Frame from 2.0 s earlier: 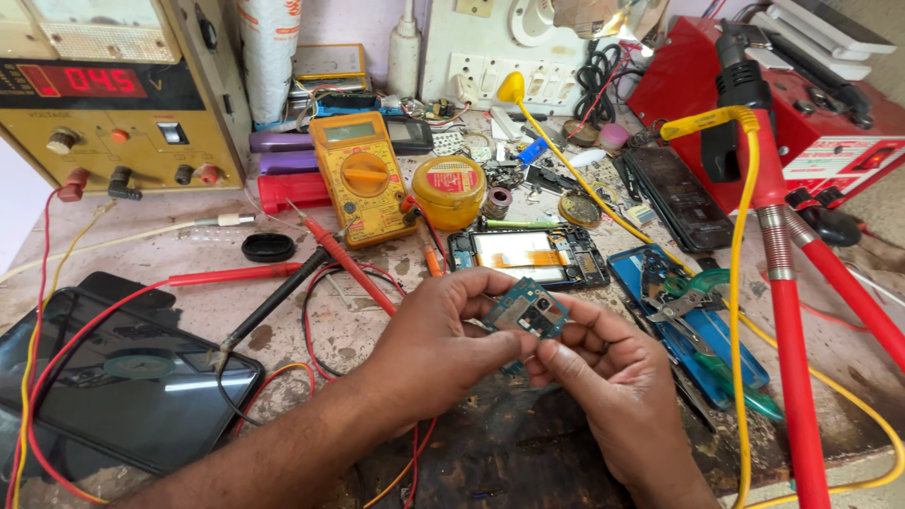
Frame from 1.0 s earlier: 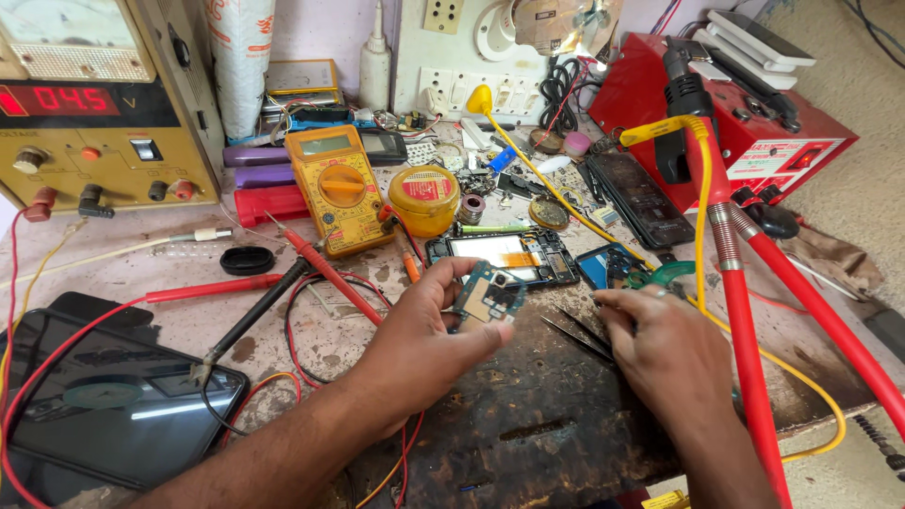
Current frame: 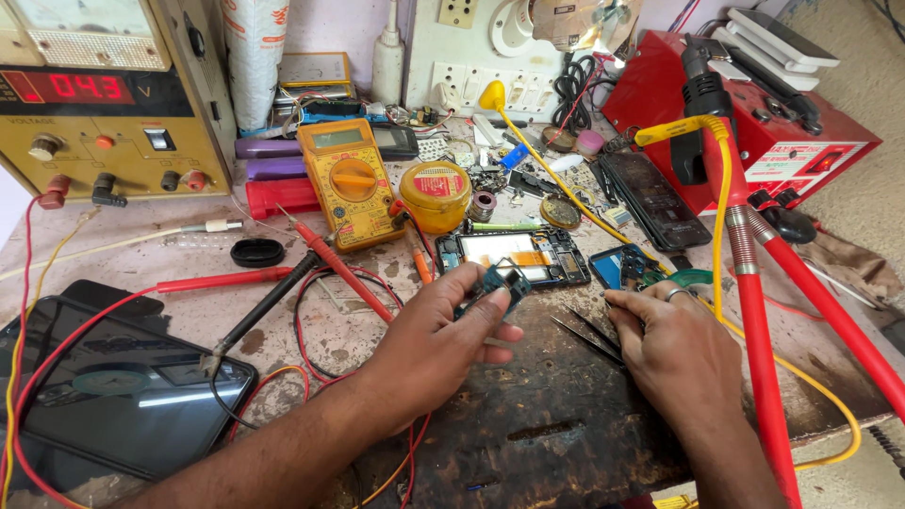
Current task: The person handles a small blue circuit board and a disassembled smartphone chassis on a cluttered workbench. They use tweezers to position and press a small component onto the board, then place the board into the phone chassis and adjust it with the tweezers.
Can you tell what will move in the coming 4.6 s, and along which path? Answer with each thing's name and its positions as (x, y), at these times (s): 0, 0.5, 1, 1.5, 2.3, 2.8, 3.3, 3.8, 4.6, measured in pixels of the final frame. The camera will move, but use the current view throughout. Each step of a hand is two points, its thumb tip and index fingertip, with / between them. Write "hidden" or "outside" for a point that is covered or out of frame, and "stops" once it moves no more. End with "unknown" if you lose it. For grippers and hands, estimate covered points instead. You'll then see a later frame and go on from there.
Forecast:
small blue circuit board: (495, 287) (501, 301) (503, 313) (501, 314) (493, 313) (492, 313) (492, 314) (497, 316) (510, 329)
left hand: (506, 297)/(512, 299) (518, 318)/(510, 287) (518, 318)/(516, 295) (508, 328)/(513, 299) (508, 320)/(512, 297) (509, 320)/(512, 298) (508, 320)/(514, 301) (515, 325)/(522, 305) (517, 342)/(537, 312)
right hand: (611, 315)/(611, 300) (604, 312)/(607, 302) (577, 320)/(572, 295) (551, 319)/(550, 293) (533, 320)/(535, 303) (532, 323)/(537, 306) (535, 323)/(541, 304) (538, 324)/(546, 308) (550, 341)/(567, 322)

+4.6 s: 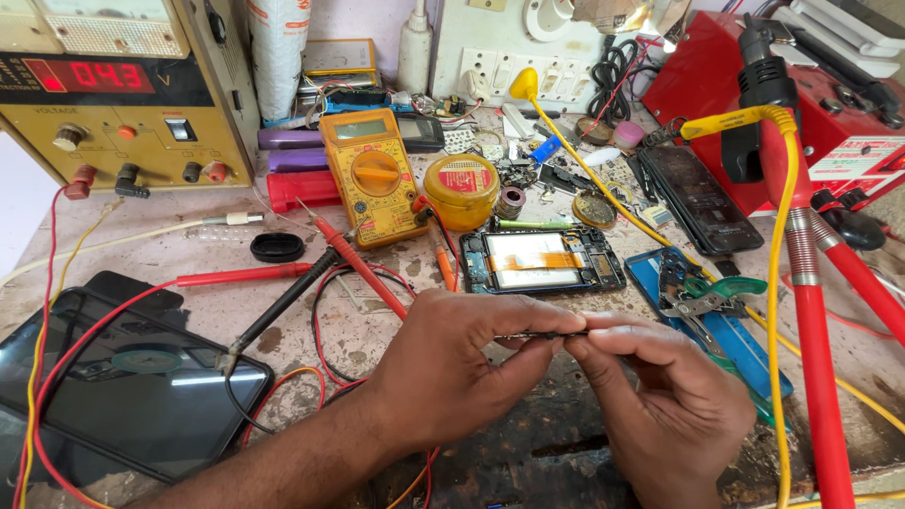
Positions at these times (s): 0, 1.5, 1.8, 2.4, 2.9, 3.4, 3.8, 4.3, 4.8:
small blue circuit board: (540, 335) (545, 336) (544, 337) (546, 340) (541, 330) (532, 339) (483, 264) (529, 291) (455, 313)
red multimeter probe: (353, 259) (353, 259) (353, 259) (353, 259) (353, 259) (353, 259) (353, 259) (353, 259) (334, 226)
left hand: (548, 351)/(570, 319) (557, 352)/(583, 320) (553, 356)/(581, 322) (554, 355)/(581, 324) (549, 326)/(561, 313) (542, 331)/(539, 326) (506, 275)/(513, 232) (515, 297)/(507, 273) (451, 323)/(443, 311)
right hand: (583, 349)/(603, 330) (586, 353)/(629, 317) (588, 353)/(635, 319) (590, 351)/(635, 322) (604, 327)/(599, 288) (569, 344)/(569, 302) (654, 280)/(652, 258) (570, 335)/(572, 310) (505, 308)/(502, 267)

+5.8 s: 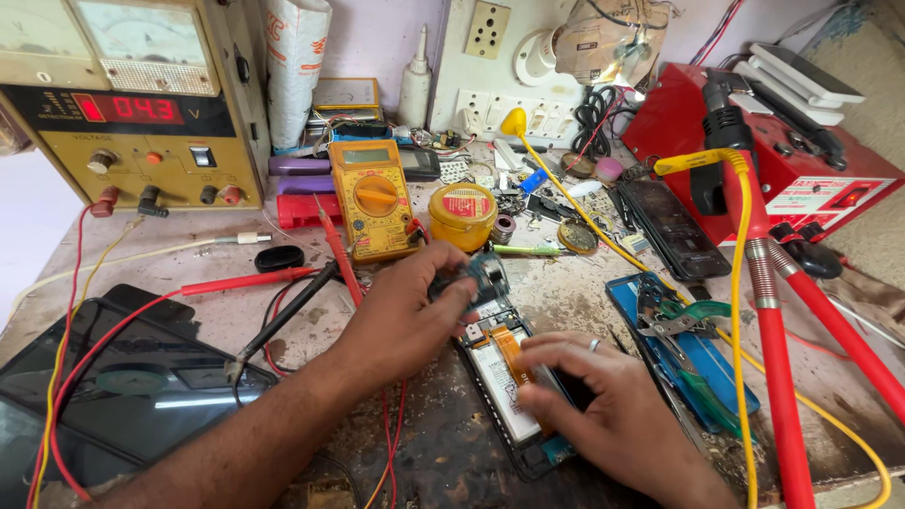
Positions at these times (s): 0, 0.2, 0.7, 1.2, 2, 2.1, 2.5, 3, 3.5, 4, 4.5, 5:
small blue circuit board: (481, 277) (481, 282) (464, 272) (471, 273) (485, 279) (489, 280) (490, 276) (489, 272) (489, 271) (493, 269) (517, 246) (492, 278)
left hand: (473, 285)/(468, 273) (465, 289)/(468, 275) (451, 284)/(448, 266) (451, 284)/(452, 267) (460, 276)/(474, 259) (466, 278)/(476, 260) (461, 279)/(465, 251) (459, 274)/(462, 248) (460, 272)/(466, 249) (459, 268)/(465, 245) (471, 284)/(470, 264) (475, 347)/(472, 336)
right hand: (528, 394)/(524, 368) (536, 351)/(531, 335) (557, 336)/(538, 348) (512, 323)/(505, 303) (521, 268)/(504, 254) (525, 269)/(507, 255) (535, 262)/(512, 252) (547, 251)/(530, 243) (526, 280)/(514, 245) (536, 269)/(518, 241) (538, 246)/(533, 242) (519, 273)/(505, 265)

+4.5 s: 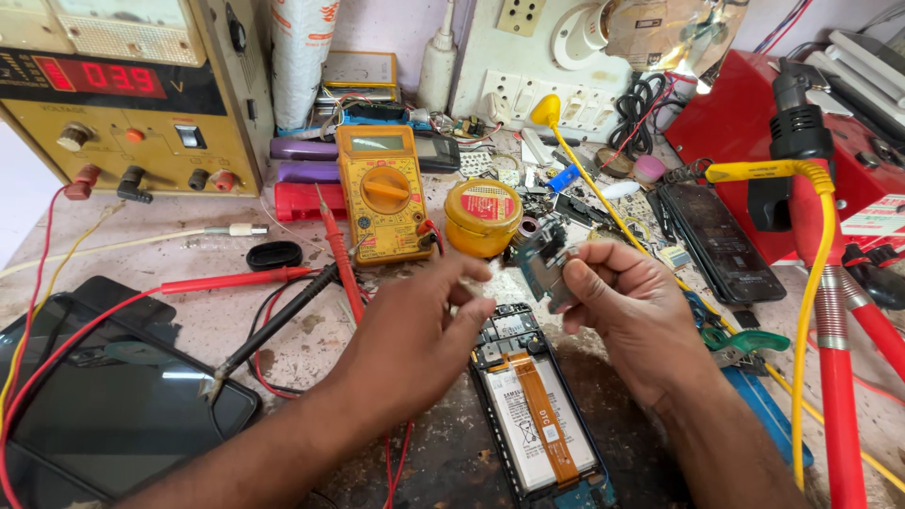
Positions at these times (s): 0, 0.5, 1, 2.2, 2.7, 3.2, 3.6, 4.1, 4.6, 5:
small blue circuit board: (547, 266) (515, 297) (511, 319) (519, 332) (518, 335) (517, 335) (518, 335) (515, 337) (512, 338) (527, 342)
left hand: (493, 312)/(493, 286) (492, 385)/(490, 368) (517, 419)/(496, 367) (518, 418)/(479, 337) (513, 418)/(474, 332) (518, 418)/(483, 335) (517, 426)/(481, 344) (518, 428)/(477, 349) (513, 432)/(487, 349) (511, 451)/(503, 349)
right hand: (573, 268)/(566, 262) (547, 296)/(531, 283) (539, 304)/(524, 301) (545, 321)/(531, 321) (547, 324)/(534, 322) (545, 320)/(535, 313) (539, 320)/(537, 316) (537, 318)/(540, 320) (541, 332)/(543, 333) (598, 378)/(587, 361)

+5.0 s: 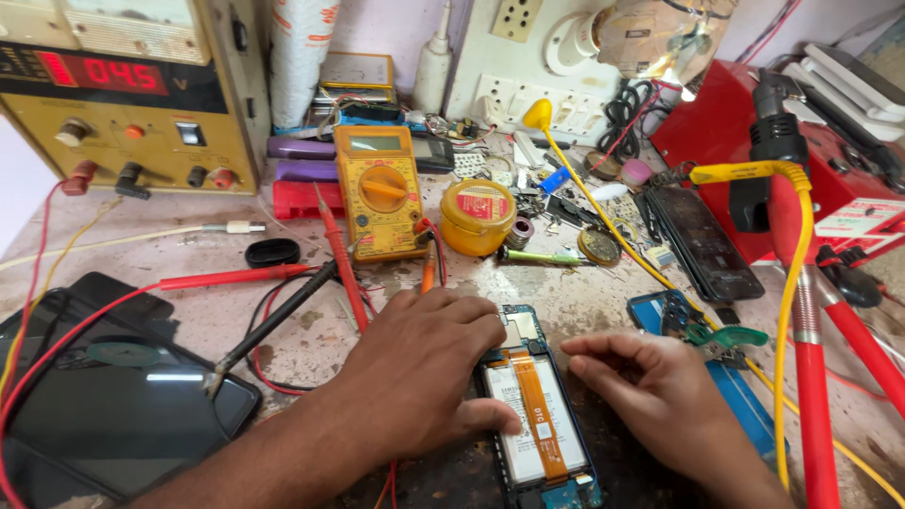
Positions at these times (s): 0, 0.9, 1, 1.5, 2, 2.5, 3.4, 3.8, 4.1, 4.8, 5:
small blue circuit board: (518, 329) (522, 317) (531, 319) (529, 333) (553, 379) (548, 380) (558, 392) (563, 392) (559, 393) (551, 391) (552, 390)
open smartphone chassis with battery: (536, 414) (526, 392) (516, 389) (508, 387) (507, 403) (499, 404) (504, 400) (511, 396) (508, 395) stops
black metal tweezers: hidden (624, 383) (659, 380) (620, 402) (628, 371) (624, 401) (674, 400) (657, 333) (638, 325) (663, 410) (662, 409)
left hand: (504, 431)/(495, 337) (556, 488)/(513, 321) (536, 491)/(518, 309) (538, 444)/(526, 330) (497, 454)/(546, 408) (517, 470)/(522, 411) (518, 462)/(546, 405) (508, 456)/(536, 409) (509, 455)/(537, 408) (524, 444)/(531, 410) (530, 435)/(530, 407)
right hand: (584, 364)/(573, 349) (607, 379)/(617, 358) (631, 362)/(636, 350) (633, 384)/(618, 317) (621, 386)/(623, 327) (644, 410)/(611, 354) (600, 404)/(625, 400) (586, 351)/(601, 346) (571, 341)/(582, 336) (599, 429)/(616, 413) (597, 434)/(614, 416)

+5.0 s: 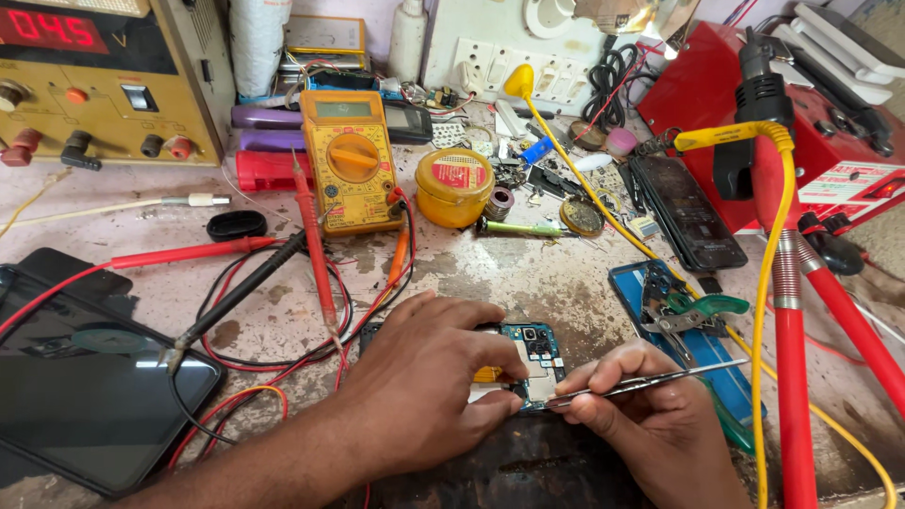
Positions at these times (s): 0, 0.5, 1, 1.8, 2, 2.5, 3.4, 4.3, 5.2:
small blue circuit board: (536, 363) (534, 368) (536, 369) (537, 371) (538, 370) (537, 368) (539, 368) (540, 367) (542, 381)
black metal tweezers: (651, 380) (642, 385) (640, 384) (640, 381) (643, 379) (642, 378) (641, 376) (636, 371) (678, 351)
left hand: (512, 410)/(513, 381) (503, 395)/(517, 378) (513, 412)/(511, 383) (514, 409)/(515, 378) (514, 408)/(509, 380) (514, 411)/(514, 376) (516, 407)/(514, 376) (521, 406)/(516, 376) (502, 452)/(508, 340)
right hand: (583, 407)/(601, 388) (579, 406)/(596, 391) (580, 405)/(597, 389) (581, 401)/(597, 385) (585, 398)/(599, 384) (582, 399)/(595, 382) (580, 396)/(594, 381) (573, 391)/(581, 383) (613, 367)/(607, 358)

